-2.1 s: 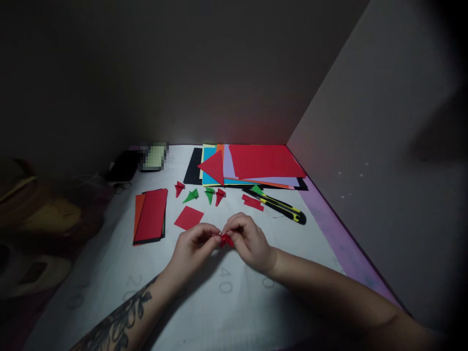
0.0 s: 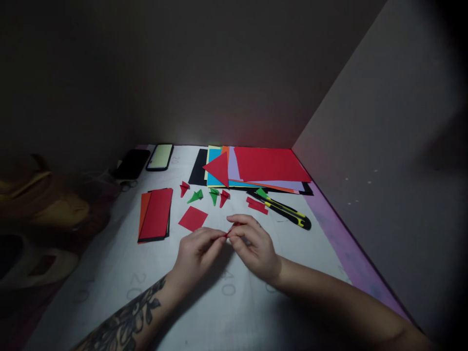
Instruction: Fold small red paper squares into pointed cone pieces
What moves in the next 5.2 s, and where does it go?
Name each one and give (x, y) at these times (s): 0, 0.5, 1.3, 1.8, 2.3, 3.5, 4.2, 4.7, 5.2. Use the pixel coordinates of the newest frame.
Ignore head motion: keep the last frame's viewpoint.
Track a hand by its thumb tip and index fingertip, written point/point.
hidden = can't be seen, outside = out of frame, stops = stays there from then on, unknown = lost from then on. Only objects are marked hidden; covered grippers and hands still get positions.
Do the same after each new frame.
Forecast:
red folded paper cone: (227, 236) (225, 237) (229, 231) (225, 235) (222, 234) (222, 235) (235, 200) hidden hidden
left hand: (222, 238)/(226, 237) (220, 234)/(220, 240) (231, 251)/(225, 237) (229, 246)/(225, 231) (218, 230)/(217, 239) (222, 233)/(222, 241) (192, 213)/(193, 218) (194, 218)/(197, 222) (185, 217)/(185, 214)
right hand: (234, 237)/(229, 239) (231, 233)/(232, 228) (234, 224)/(239, 223) (232, 229)/(234, 228) (235, 223)/(236, 218) (223, 235)/(223, 229) (243, 197)/(240, 194) (232, 203)/(221, 200) (234, 206)/(221, 201)

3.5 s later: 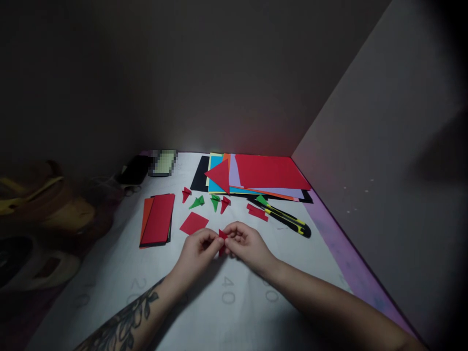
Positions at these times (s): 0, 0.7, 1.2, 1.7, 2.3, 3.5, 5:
red folded paper cone: (223, 241) (236, 206) hidden hidden (236, 205) stops
small red paper square: (194, 224) (194, 224) (194, 224) (195, 226) (201, 228) (220, 244) (227, 243)
left hand: (223, 239)/(223, 247) (194, 218)/(195, 224) (196, 224)/(198, 228) (187, 223)/(186, 219) (206, 234)/(201, 233) (222, 241)/(223, 241) (223, 246)/(219, 254)
right hand: (224, 240)/(224, 235) (244, 203)/(241, 200) (233, 209)/(222, 206) (235, 212)/(222, 207) (230, 244)/(223, 231) (229, 240)/(229, 240) (234, 239)/(239, 241)

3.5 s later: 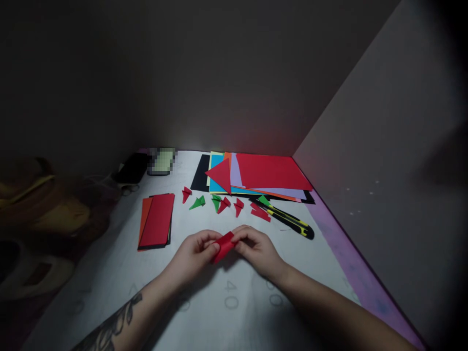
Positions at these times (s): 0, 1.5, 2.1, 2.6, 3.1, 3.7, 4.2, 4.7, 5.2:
small red paper square: (223, 247) (230, 246) (231, 246) (231, 247) (230, 248) (232, 237) (232, 241) stops
left hand: (225, 245)/(226, 243) (226, 249)/(222, 258) (226, 250)/(222, 259) (226, 251)/(222, 260) (224, 249)/(220, 258) (223, 243)/(219, 245) (223, 244)/(217, 252) (223, 245)/(216, 254) (222, 244)/(214, 256)
right hand: (233, 243)/(232, 243) (238, 242)/(243, 244) (238, 243)/(242, 244) (238, 243)/(242, 244) (237, 242)/(241, 241) (245, 234)/(257, 233) (246, 239)/(258, 238) stops

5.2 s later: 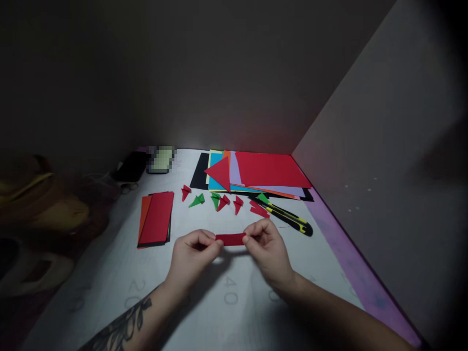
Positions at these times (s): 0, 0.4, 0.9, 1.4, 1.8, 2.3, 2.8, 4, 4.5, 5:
small red paper square: (230, 239) (230, 240) (229, 240) (229, 241) (230, 236) (231, 232) (226, 228) (229, 231) (227, 234) (230, 237)
left hand: (221, 241)/(213, 252) (219, 241)/(211, 254) (220, 240)/(211, 253) (220, 240)/(210, 252) (220, 234)/(207, 237) (221, 234)/(209, 238) (218, 232)/(205, 237) (221, 237)/(208, 218) (226, 245)/(216, 228) (226, 247)/(218, 232)
right hand: (244, 237)/(255, 237) (243, 237)/(253, 236) (243, 237)/(253, 237) (241, 238)/(252, 238) (243, 233)/(253, 234) (221, 241)/(220, 233) (234, 227)/(241, 238) (237, 234)/(247, 242) (231, 237)/(232, 237) (233, 237)/(236, 244)

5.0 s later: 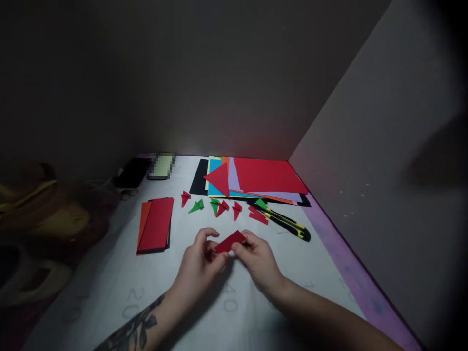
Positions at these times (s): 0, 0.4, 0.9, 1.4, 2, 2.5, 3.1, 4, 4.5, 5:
left hand: (225, 253)/(218, 238) (224, 249)/(214, 236) (229, 253)/(221, 238) (227, 251)/(218, 237) (224, 252)/(218, 244) (223, 245)/(213, 231) (214, 235)/(206, 219) (234, 263)/(227, 257) (234, 259)/(230, 253) (223, 249)/(220, 232)
right hand: (232, 243)/(235, 250) (249, 225)/(251, 232) (231, 245)/(236, 253) (233, 243)/(235, 239) (243, 230)/(245, 234) (228, 250)/(233, 256) (234, 251)/(236, 254) (235, 248)/(232, 232) (231, 252)/(232, 229) (234, 250)/(230, 227)

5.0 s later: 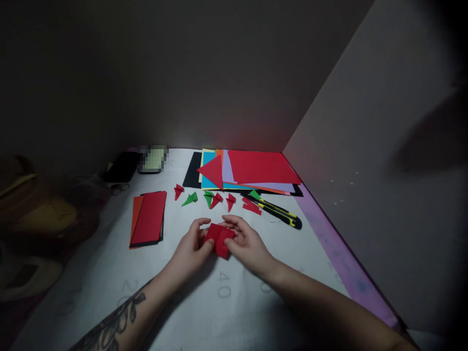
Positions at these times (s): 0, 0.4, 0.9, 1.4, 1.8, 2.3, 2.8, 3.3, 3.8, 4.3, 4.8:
small red paper square: (220, 240) (212, 235) (216, 232) stops
left hand: (216, 239)/(213, 223) (211, 237)/(206, 219) (209, 250)/(219, 248) (209, 255)/(218, 249) (210, 256)/(218, 250) (211, 254)/(222, 242) (211, 253)/(219, 247) stops
right hand: (226, 240)/(223, 218) (223, 247)/(213, 248) (227, 239)/(222, 244) (225, 232)/(224, 237) (224, 230)/(223, 234) (223, 230)/(223, 234) (223, 229)/(223, 234) (223, 229)/(223, 234) (223, 231)/(221, 230) (232, 227)/(222, 224) (231, 238)/(222, 240)

